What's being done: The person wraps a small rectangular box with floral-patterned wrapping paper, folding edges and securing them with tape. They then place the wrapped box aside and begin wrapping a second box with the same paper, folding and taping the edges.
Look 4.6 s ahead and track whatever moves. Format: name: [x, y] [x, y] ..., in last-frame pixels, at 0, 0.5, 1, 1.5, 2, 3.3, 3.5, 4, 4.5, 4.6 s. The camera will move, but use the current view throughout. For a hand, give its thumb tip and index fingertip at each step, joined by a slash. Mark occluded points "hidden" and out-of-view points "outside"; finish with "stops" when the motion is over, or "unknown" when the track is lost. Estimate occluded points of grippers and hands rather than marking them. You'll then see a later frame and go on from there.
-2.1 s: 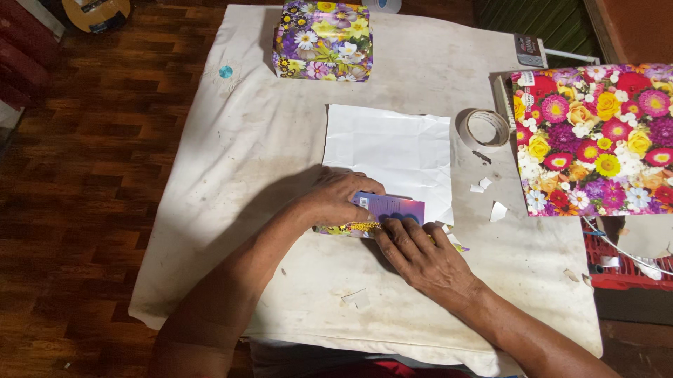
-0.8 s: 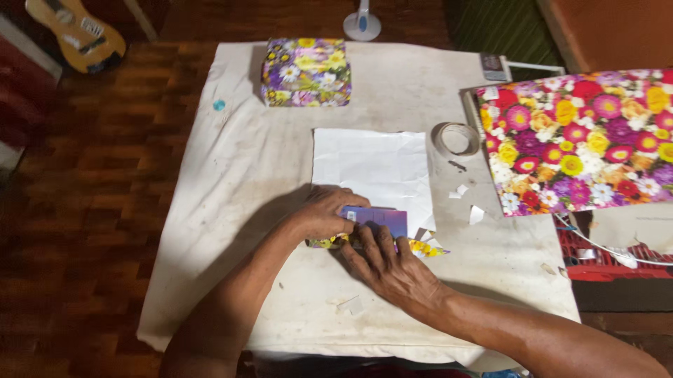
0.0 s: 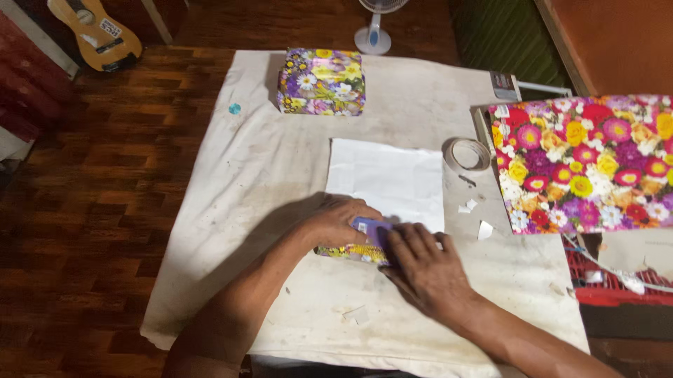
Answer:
cut sheet of floral wrapping paper with white back: [384, 195] [385, 195] [383, 193] [385, 194] [384, 194] [388, 189] [388, 189] [373, 187] [370, 193] [370, 193]
left hand: [367, 243]/[378, 220] [368, 242]/[380, 218] [369, 237]/[381, 217] [368, 236]/[368, 220] [370, 229]/[370, 224] [375, 227]/[384, 221] [372, 227]/[385, 220] [375, 239]/[374, 213] stops
right hand: [385, 268]/[392, 229] [392, 269]/[401, 223] [395, 266]/[398, 215] [399, 265]/[399, 223] [400, 260]/[400, 228] [396, 252]/[402, 214] [403, 253]/[410, 217] [399, 241]/[402, 219] [395, 246]/[395, 222] [397, 245]/[399, 223]

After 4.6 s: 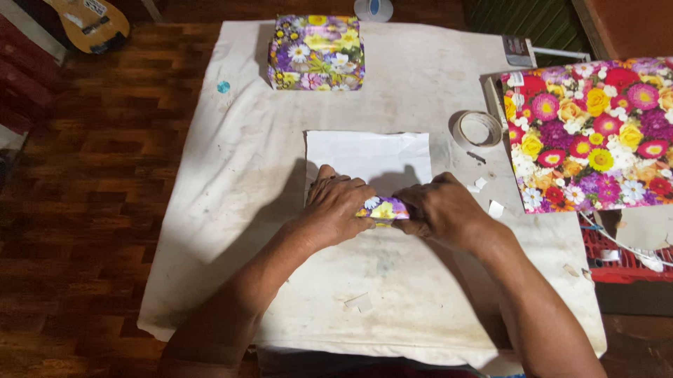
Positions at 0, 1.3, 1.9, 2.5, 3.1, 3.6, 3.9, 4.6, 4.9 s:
cut sheet of floral wrapping paper with white back: [369, 175] [370, 173] [376, 174] [383, 173] [382, 176] stops
left hand: [372, 227]/[369, 202] [371, 231]/[368, 202] [380, 228]/[375, 190] [384, 224]/[386, 195] [383, 226]/[383, 202] stops
right hand: [398, 229]/[400, 206] [384, 223]/[385, 191] [396, 225]/[396, 193] [398, 226]/[402, 196] [402, 227]/[402, 198] [404, 227]/[403, 200] [402, 228]/[404, 198] [418, 230]/[418, 201] [414, 230]/[408, 204]

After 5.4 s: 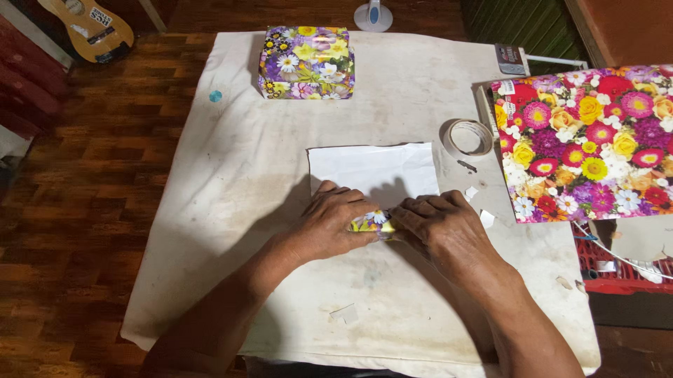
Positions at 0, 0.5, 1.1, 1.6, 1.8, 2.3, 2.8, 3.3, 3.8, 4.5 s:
left hand: [373, 241]/[375, 214] [372, 231]/[372, 202] [371, 226]/[366, 198] [366, 220]/[366, 195] [366, 216]/[363, 193] [357, 186]/[362, 183] [347, 171]/[352, 167] [342, 171]/[336, 177] [329, 176]/[317, 155] [330, 169]/[320, 164]
right hand: [402, 238]/[397, 213] [400, 229]/[390, 199] [379, 235]/[384, 192] [391, 227]/[378, 191] [385, 227]/[376, 191] [379, 237]/[372, 188] [381, 240]/[369, 180] [388, 239]/[364, 183] [385, 242]/[361, 186] [385, 245]/[364, 189]

